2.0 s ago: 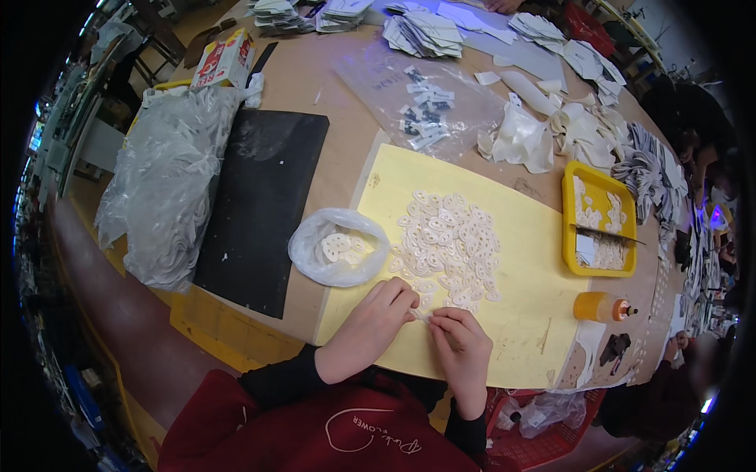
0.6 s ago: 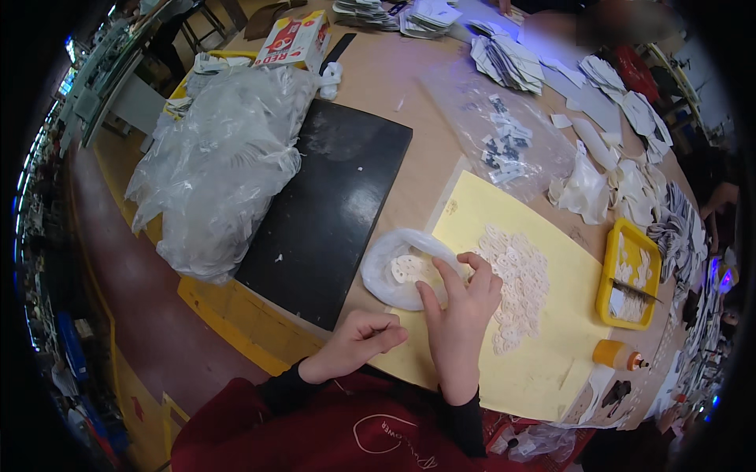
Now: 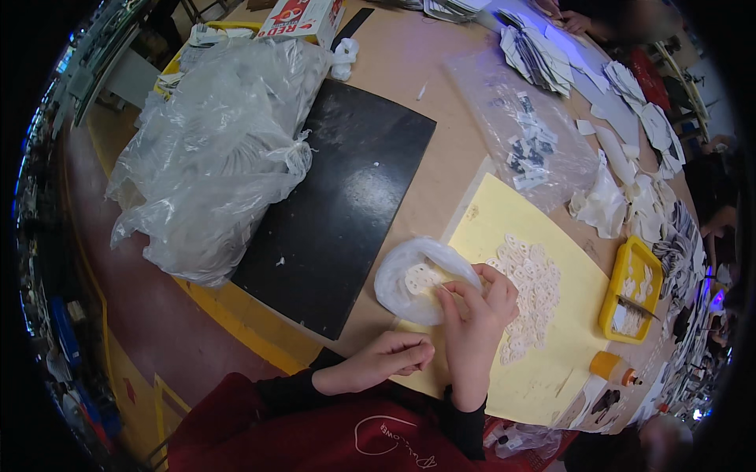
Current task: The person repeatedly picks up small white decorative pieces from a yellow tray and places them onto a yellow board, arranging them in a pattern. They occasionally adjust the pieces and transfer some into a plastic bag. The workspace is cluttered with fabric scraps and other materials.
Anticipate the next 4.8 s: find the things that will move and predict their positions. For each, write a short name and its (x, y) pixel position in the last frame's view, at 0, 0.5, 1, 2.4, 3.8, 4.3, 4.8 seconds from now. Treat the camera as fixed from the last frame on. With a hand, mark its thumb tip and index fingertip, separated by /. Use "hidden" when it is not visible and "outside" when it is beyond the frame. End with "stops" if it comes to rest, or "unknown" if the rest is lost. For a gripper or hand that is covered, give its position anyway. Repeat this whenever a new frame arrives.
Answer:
left hand: (430, 347)/(415, 369) (436, 363)/(425, 376) (435, 382)/(427, 387) (429, 387)/(423, 392) (431, 382)/(421, 388) stops
right hand: (442, 297)/(450, 287) (445, 300)/(459, 281) (436, 292)/(445, 280) (425, 293)/(428, 275) (451, 314)/(454, 306) (450, 314)/(449, 297) (432, 302)/(432, 280)

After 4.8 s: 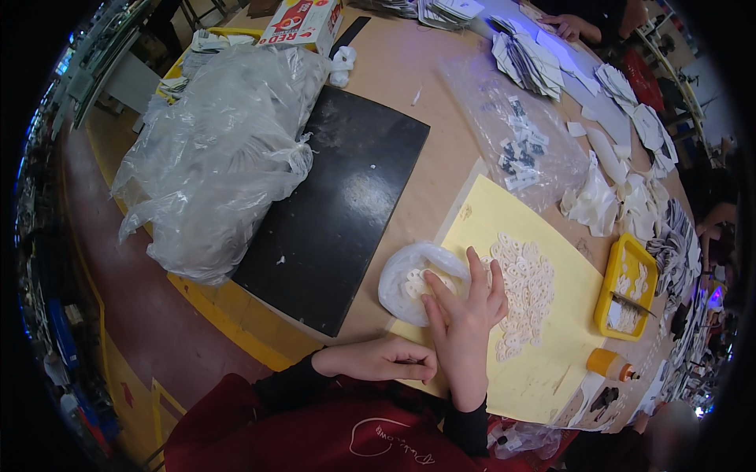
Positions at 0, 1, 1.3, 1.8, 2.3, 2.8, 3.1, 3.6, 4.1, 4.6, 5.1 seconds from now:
handful of small white pieces: hidden hidden hidden hidden (516, 320) (470, 352) (451, 344) (426, 348) (417, 340) (420, 337) (411, 349)
left hand: (429, 377)/(423, 382) (368, 242)/(424, 231) (378, 263)/(421, 229) (495, 318)/(509, 285) (490, 339)/(504, 310) (477, 314)/(505, 319) (453, 309)/(482, 309) (431, 319)/(460, 317) (407, 295)/(445, 304) (413, 351)/(440, 291) (415, 371)/(434, 283)
right hand: (428, 301)/(428, 279) (526, 343)/(527, 336) (474, 346)/(486, 327) (513, 339)/(545, 317) (511, 317)/(520, 306) (468, 366)/(475, 340) (475, 354)/(475, 329) (450, 343)/(442, 334) (444, 337)/(444, 325) (437, 354)/(427, 328) (432, 339)/(426, 331)

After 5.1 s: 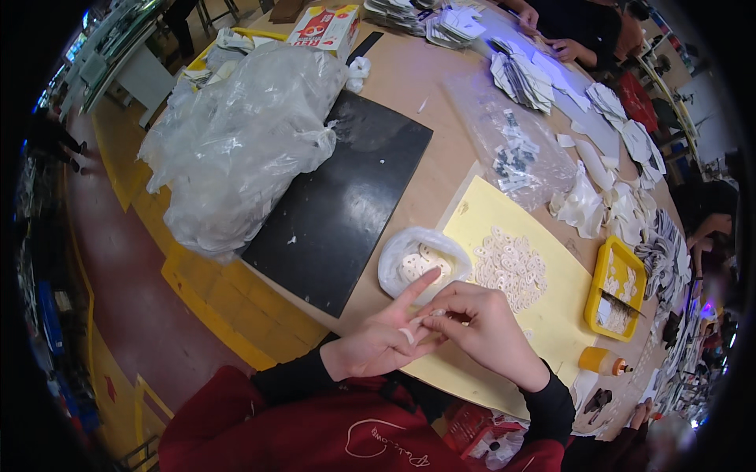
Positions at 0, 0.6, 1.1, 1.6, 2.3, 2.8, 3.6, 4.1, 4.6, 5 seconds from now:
handful of small white pieces: (410, 334) (422, 362) (447, 348) hidden hidden hidden hidden hidden hidden hidden
handful of small white pieces: hidden hidden (517, 280) (451, 340) (419, 325) (407, 330) (408, 326) (405, 329) (404, 327) (410, 324)
left hand: (414, 353)/(432, 274) (446, 342)/(472, 333) (471, 322)/(493, 324) (460, 306)/(478, 315) (426, 292)/(460, 298) (413, 299)/(449, 303) (419, 290)/(451, 298) (410, 284)/(455, 296) (412, 280)/(456, 288) (421, 284)/(456, 275)
right hand: (431, 321)/(425, 313) (491, 278)/(510, 240) (509, 286)/(517, 273) (470, 354)/(470, 328) (457, 321)/(451, 312) (464, 284)/(464, 264) (442, 323)/(439, 313) (430, 325)/(438, 303) (428, 341)/(429, 323) (423, 335)/(429, 322)

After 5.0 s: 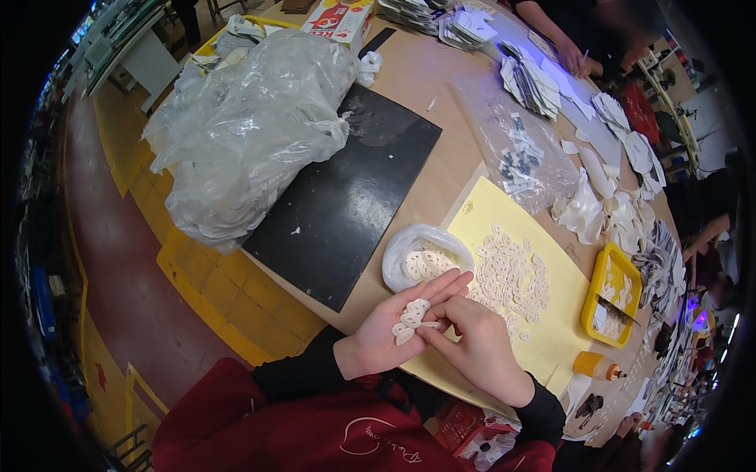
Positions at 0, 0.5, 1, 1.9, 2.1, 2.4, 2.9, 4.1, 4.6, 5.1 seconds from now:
handful of small white pieces: (410, 321) (407, 326) (397, 322) (406, 334) (398, 334) (396, 336) (396, 338) (413, 348) (430, 345) hidden
handful of small white pieces: hidden hidden hidden hidden hidden hidden hidden hidden (517, 303) (440, 344)
left hand: (423, 281)/(457, 273) (422, 278)/(457, 271) (408, 278)/(444, 283) (416, 280)/(459, 298) (406, 280)/(448, 296) (408, 273)/(459, 285) (416, 279)/(458, 292) (448, 317)/(476, 325) (465, 321)/(488, 331) (452, 313)/(472, 324)
right hand: (424, 332)/(430, 320) (416, 330)/(415, 312) (447, 290)/(445, 279) (444, 306)/(447, 290) (438, 303)/(438, 277) (416, 341)/(413, 323) (440, 301)/(440, 281) (491, 295)/(503, 275) (511, 302)/(518, 298) (458, 362)/(453, 341)

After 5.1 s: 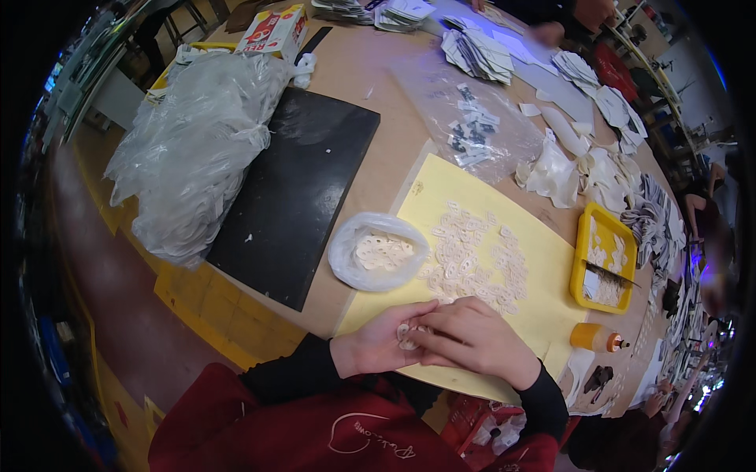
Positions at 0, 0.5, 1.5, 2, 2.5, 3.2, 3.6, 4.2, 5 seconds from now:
handful of small white pieces: (410, 334) (391, 324) (366, 315) (374, 317) (377, 321) (365, 318) (366, 316) (366, 318) (372, 319)
left hand: (422, 300)/(445, 309) (397, 281)/(436, 295) (382, 272)/(426, 279) (380, 279)/(414, 291) (385, 285)/(417, 286) (378, 273)/(408, 275) (374, 270)/(408, 275) (375, 272)/(407, 280) (386, 271)/(426, 282)
right hand: (429, 351)/(418, 329) (421, 329)/(410, 306) (381, 336)/(365, 315) (402, 312)/(388, 301) (394, 302)/(371, 271) (397, 301)/(384, 283) (397, 302)/(384, 287) (401, 320)/(380, 300) (400, 265)/(397, 243)

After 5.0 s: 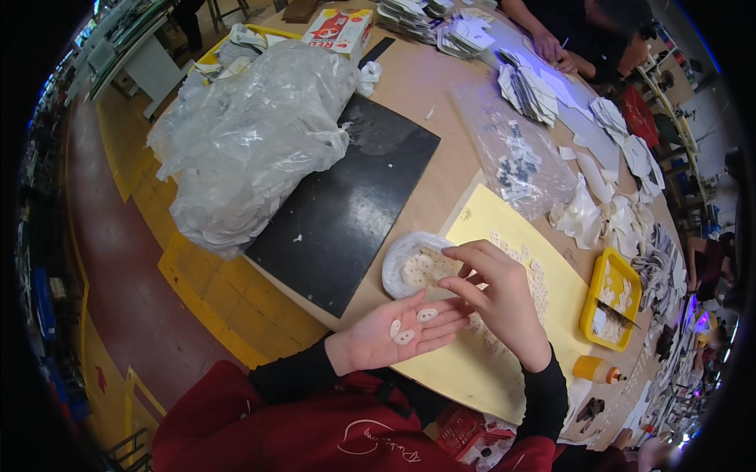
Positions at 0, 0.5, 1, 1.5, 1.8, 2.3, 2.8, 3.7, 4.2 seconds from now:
handful of small white pieces: (404, 332) (403, 333) (414, 360) (417, 352) (430, 356) hidden hidden hidden hidden
handful of small white pieces: hidden hidden hidden hidden (505, 303) (455, 341) (431, 336) (400, 328) (408, 338)
left hand: (426, 288)/(458, 302) (421, 284)/(467, 302) (445, 334)/(465, 328) (441, 322)/(463, 328) (455, 328)/(477, 336) (453, 313)/(475, 322) (434, 293)/(474, 313) (408, 285)/(445, 295) (409, 283)/(454, 306)
right hand: (447, 285)/(446, 264) (410, 355)/(410, 331) (470, 278)/(474, 258) (484, 296)/(488, 285) (501, 300)/(506, 296) (474, 351)/(476, 328) (463, 340)/(461, 322) (454, 306)/(457, 293) (423, 342)/(418, 320)

